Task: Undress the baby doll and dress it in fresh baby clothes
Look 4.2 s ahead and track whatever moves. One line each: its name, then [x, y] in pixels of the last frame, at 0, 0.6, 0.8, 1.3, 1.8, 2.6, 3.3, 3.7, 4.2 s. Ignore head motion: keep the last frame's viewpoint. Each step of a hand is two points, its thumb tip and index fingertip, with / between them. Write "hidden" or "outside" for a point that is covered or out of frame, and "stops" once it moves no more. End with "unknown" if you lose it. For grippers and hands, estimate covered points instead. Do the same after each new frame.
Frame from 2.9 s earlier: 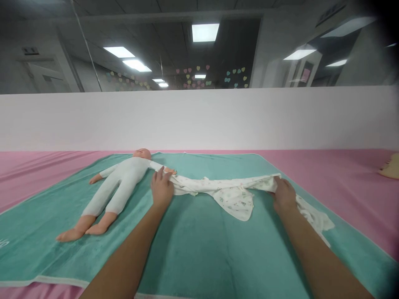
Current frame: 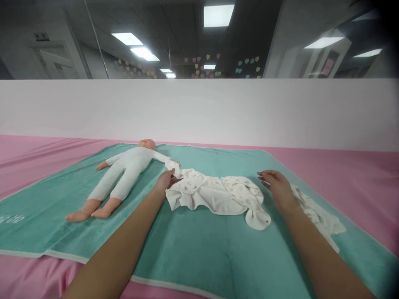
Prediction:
left hand: [177, 170]/[179, 170] [207, 188]/[212, 184] [210, 198]/[211, 196] [206, 197]/[214, 195] [215, 202]/[217, 202] [200, 189]/[200, 196] [203, 191]/[202, 195] stops
right hand: [262, 173]/[262, 173] [251, 194]/[249, 188] [267, 182]/[261, 176] [235, 190]/[230, 188] [232, 193]/[228, 189] [243, 187]/[242, 191] [242, 188]/[242, 193] stops

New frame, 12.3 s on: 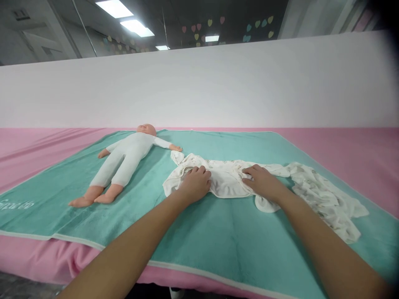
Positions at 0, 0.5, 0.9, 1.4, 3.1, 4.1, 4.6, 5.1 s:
white patterned baby shirt: [225, 179] [226, 179] [227, 178] [215, 176] [256, 165] [197, 173] [195, 170] [192, 170]
baby doll with white cloth body: [137, 146] [137, 146] [137, 146] [137, 146] [209, 152] [243, 158] [240, 161] [233, 161]
left hand: [210, 180]/[208, 180] [207, 180]/[209, 181] [205, 174]/[206, 162] [191, 163]/[195, 155] [177, 157]/[187, 148] [181, 154]/[179, 158] [178, 150]/[178, 152] [182, 151]/[183, 152]

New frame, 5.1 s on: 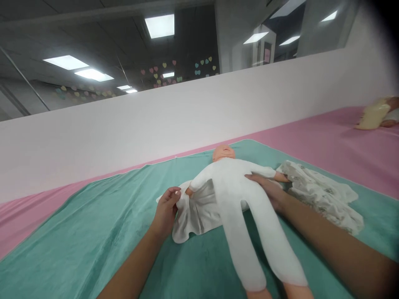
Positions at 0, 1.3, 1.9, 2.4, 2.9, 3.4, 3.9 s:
white patterned baby shirt: [199, 212] [172, 218] [197, 211] [194, 210] [191, 213] [184, 234] [183, 233]
baby doll with white cloth body: [232, 181] hidden hidden [217, 190] [218, 191] [209, 207] [210, 207]
left hand: [180, 191]/[181, 191] [209, 198]/[212, 203] [187, 192]/[186, 197] [177, 191]/[173, 202] [176, 186]/[177, 195] [180, 190]/[181, 196] [187, 196]/[184, 193]

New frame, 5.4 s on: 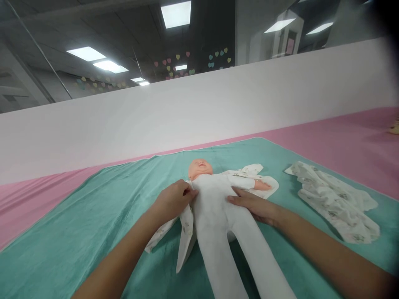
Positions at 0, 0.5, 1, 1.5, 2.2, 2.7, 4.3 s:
white patterned baby shirt: [185, 224] [192, 218] [192, 221] [193, 198] [207, 222] [186, 209] [266, 176]
baby doll with white cloth body: [213, 199] [215, 198] [216, 198] [216, 199] [221, 199] [226, 198] [210, 200]
left hand: [194, 189]/[186, 199] [195, 179]/[198, 187] [202, 189]/[208, 186] [206, 228]/[185, 235] [206, 192]/[215, 188] [223, 201]/[228, 187] [238, 181]/[233, 178]
right hand: [229, 196]/[220, 186] [229, 196]/[220, 186] [229, 196]/[220, 188] [229, 196]/[222, 186] [233, 195]/[226, 188] [232, 186]/[226, 191] [294, 155]/[291, 163]

